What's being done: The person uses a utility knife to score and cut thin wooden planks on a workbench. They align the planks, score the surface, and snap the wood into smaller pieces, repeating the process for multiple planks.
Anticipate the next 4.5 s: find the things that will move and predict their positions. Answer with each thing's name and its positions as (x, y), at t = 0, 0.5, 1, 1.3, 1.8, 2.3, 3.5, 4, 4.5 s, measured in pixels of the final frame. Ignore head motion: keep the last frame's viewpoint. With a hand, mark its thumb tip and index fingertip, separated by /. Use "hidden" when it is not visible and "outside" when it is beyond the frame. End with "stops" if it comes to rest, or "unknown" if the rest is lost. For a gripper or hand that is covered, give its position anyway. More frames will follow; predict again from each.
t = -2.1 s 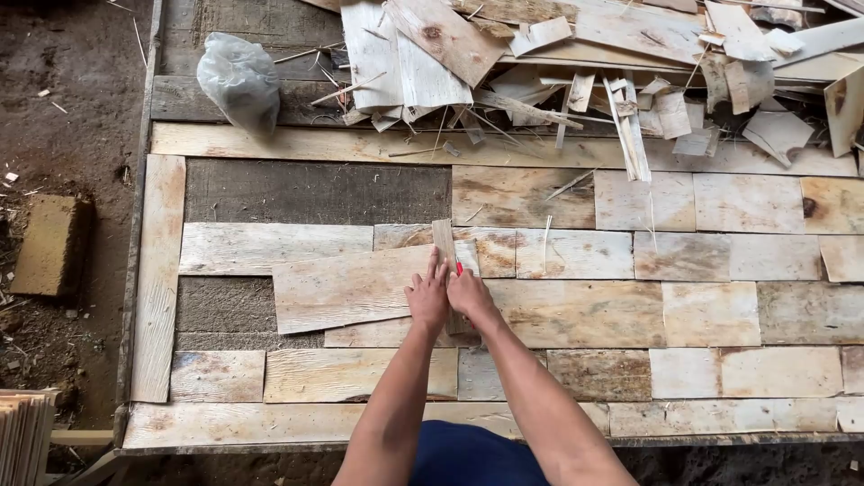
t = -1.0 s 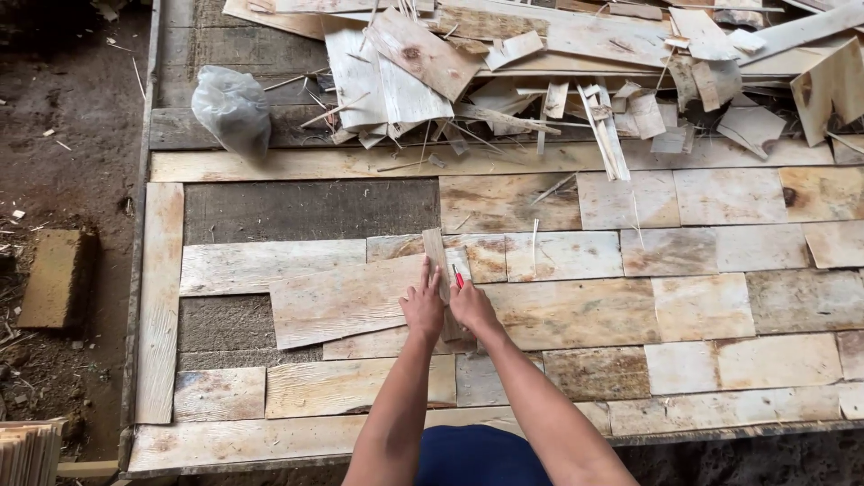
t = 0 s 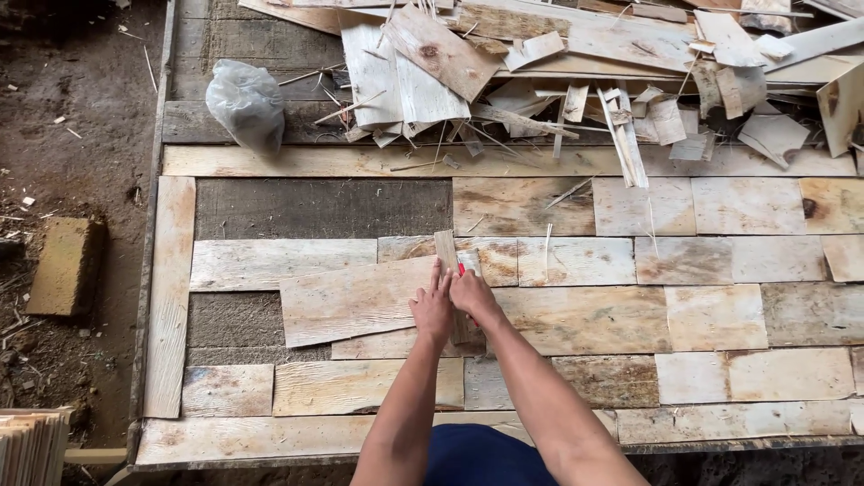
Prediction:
red utility knife: (460, 271) (474, 322) (477, 309) (470, 274) (458, 264) (466, 294) (465, 270) (461, 264) (473, 316)
right hand: (451, 278)/(460, 288) (462, 322)/(472, 329) (469, 309)/(475, 319) (463, 278)/(470, 285) (452, 270)/(460, 281) (457, 295)/(468, 300) (456, 273)/(466, 282) (451, 270)/(463, 279) (459, 316)/(469, 325)

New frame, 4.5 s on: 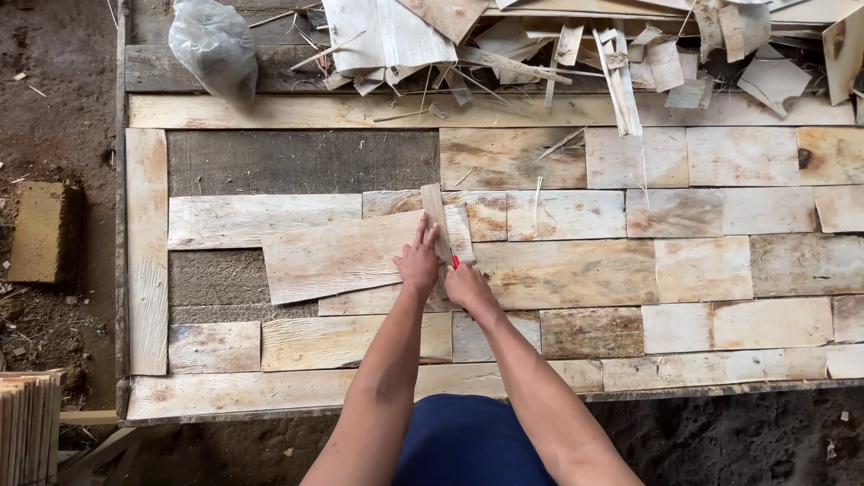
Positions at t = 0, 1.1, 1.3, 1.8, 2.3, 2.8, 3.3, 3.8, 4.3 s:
wide thin wooden plank: (366, 255) (370, 256) (372, 257) (374, 265) (384, 317) (393, 323) (399, 322) (402, 320) (402, 315)
red utility knife: (455, 263) (537, 274) (572, 284) (565, 323) stops
narrow wooden guide strip: (440, 240) (527, 233) (547, 244) stops
left hand: (443, 261)/(438, 226) (429, 232)/(422, 208) (430, 230)/(425, 213) (441, 235)/(435, 232) (471, 259)/(450, 276) (476, 260)/(458, 278) (484, 261)/(466, 279) stops
right hand: (444, 268)/(455, 278) (507, 283)/(527, 282) (553, 290)/(570, 291) (523, 259)/(523, 263) (489, 247)/(495, 283) (504, 249)/(511, 287) (515, 251)/(524, 289) (520, 251)/(520, 291) (524, 252)/(511, 286)

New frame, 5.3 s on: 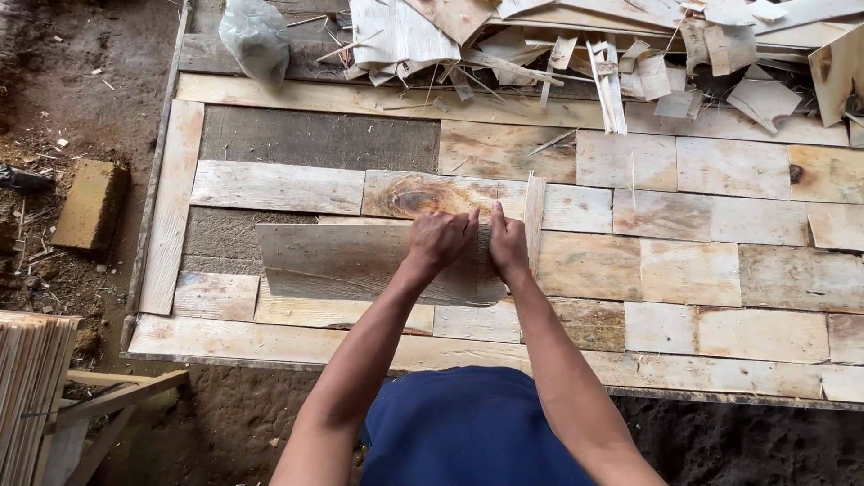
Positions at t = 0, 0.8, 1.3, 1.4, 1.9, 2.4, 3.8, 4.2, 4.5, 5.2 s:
wide thin wooden plank: (383, 263) (372, 257) (373, 261) (373, 262) (375, 256) (382, 253) (370, 245) (374, 250) (378, 244) (384, 252)
left hand: (482, 217)/(464, 235) (472, 204)/(455, 225) (464, 191)/(452, 216) (462, 191)/(450, 216) (461, 186)/(451, 209) (460, 184)/(450, 208) (461, 180)/(447, 202) (468, 175)/(453, 182) (476, 182)/(457, 192) (467, 179)/(449, 199)
right hand: (496, 203)/(495, 241) (494, 209)/(484, 225) (492, 209)/(490, 251) (489, 211)/(490, 254) (495, 209)/(478, 247) (482, 204)/(462, 242) (453, 233)/(475, 181) (449, 231)/(467, 198) (456, 232)/(457, 215) (454, 243)/(457, 230)

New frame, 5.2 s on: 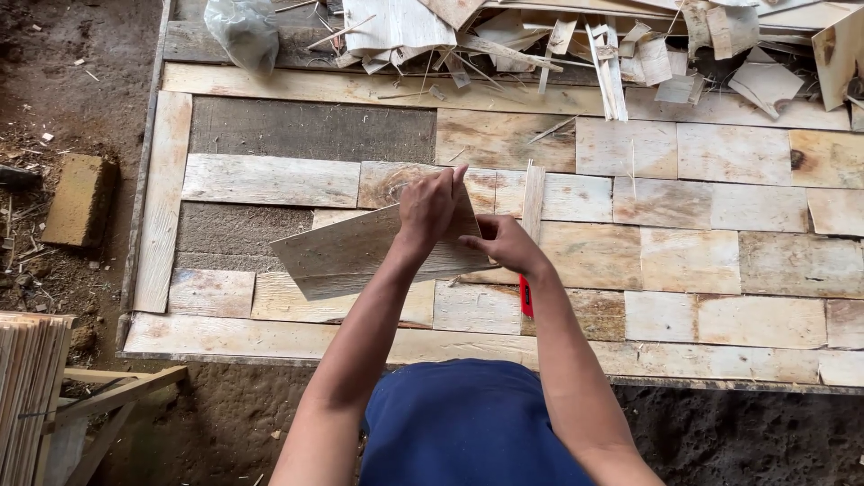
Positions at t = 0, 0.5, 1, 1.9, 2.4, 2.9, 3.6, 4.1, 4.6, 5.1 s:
wide thin wooden plank: (382, 248) (377, 230) (365, 217) (353, 250) stops
red utility knife: (527, 294) (527, 294) (527, 294) (527, 294) (527, 294) (466, 194) (383, 148) (307, 107) (279, 94) (266, 86)
left hand: (465, 172)/(447, 192) (465, 206)/(442, 191) (429, 214)/(463, 195) (398, 261)/(415, 223) (406, 272)/(393, 212) (404, 269)/(398, 212) (411, 236)/(407, 209) stops
right hand: (454, 237)/(456, 224) (469, 225)/(465, 214) (472, 211)/(488, 181) (449, 223)/(445, 211) (450, 228)/(451, 212) (501, 252)/(528, 247) (466, 243)/(479, 246) (429, 199)/(433, 215) (415, 207)/(428, 215) (415, 205)/(428, 213)

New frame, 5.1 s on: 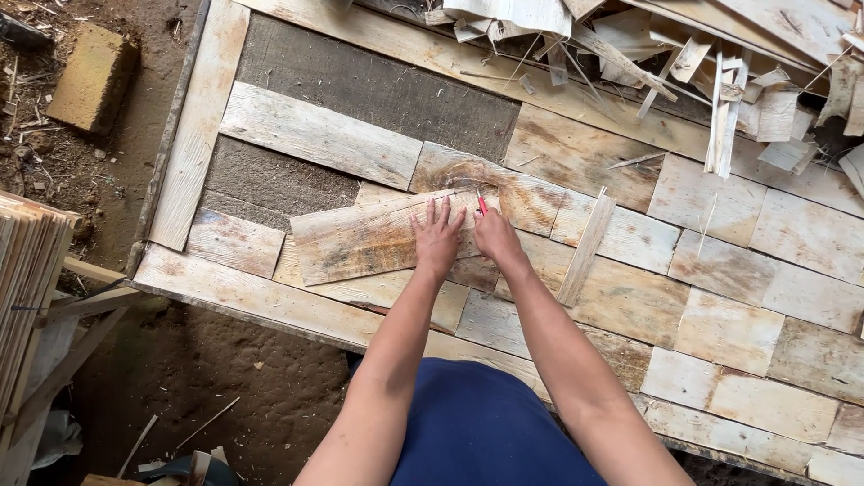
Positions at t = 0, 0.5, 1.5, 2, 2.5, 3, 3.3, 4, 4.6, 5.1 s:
red utility knife: (483, 208) (484, 206) (483, 207) (482, 212) (485, 227) (487, 241) (489, 252) (496, 270) (486, 211) (482, 207)
right hand: (476, 214)/(484, 222) (477, 211)/(486, 221) (474, 215)/(482, 225) (469, 221)/(478, 231) (474, 238)/(483, 247) (477, 254)/(487, 263) (480, 265)/(490, 273) (491, 285)/(495, 294) (473, 216)/(483, 228) (472, 215)/(481, 226)

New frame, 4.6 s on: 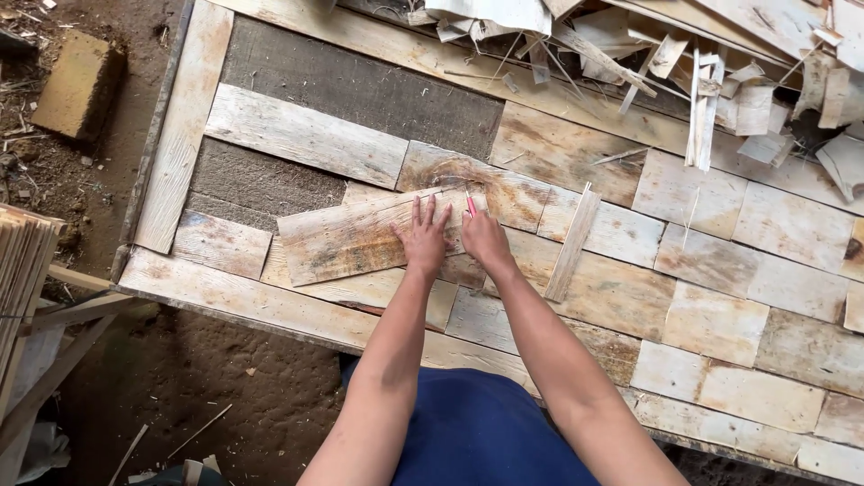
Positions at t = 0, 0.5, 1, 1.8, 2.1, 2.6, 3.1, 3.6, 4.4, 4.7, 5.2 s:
wide thin wooden plank: (383, 236) (383, 236) (383, 236) (383, 236) (387, 233) (395, 238) (395, 245) stops
red utility knife: (473, 209) (469, 205) (474, 232) (551, 268) (559, 285) stops
left hand: (452, 248)/(451, 210) (452, 248)/(452, 209) (454, 247)/(452, 208) (454, 264)/(448, 199) (452, 266)/(448, 204) (453, 248)/(474, 215) (448, 261)/(475, 231) (456, 257)/(479, 228) (457, 259)/(481, 231) (455, 261)/(479, 232) (457, 273)/(478, 242)
right hand: (459, 213)/(470, 225) (459, 212)/(468, 224) (464, 244)/(470, 255) (545, 272)/(566, 270) (473, 237)/(485, 230) (493, 228)/(487, 231) (493, 244)/(488, 248) (492, 248)/(489, 269) (484, 256)/(484, 268) (485, 254)/(483, 266) (497, 222)/(493, 223)

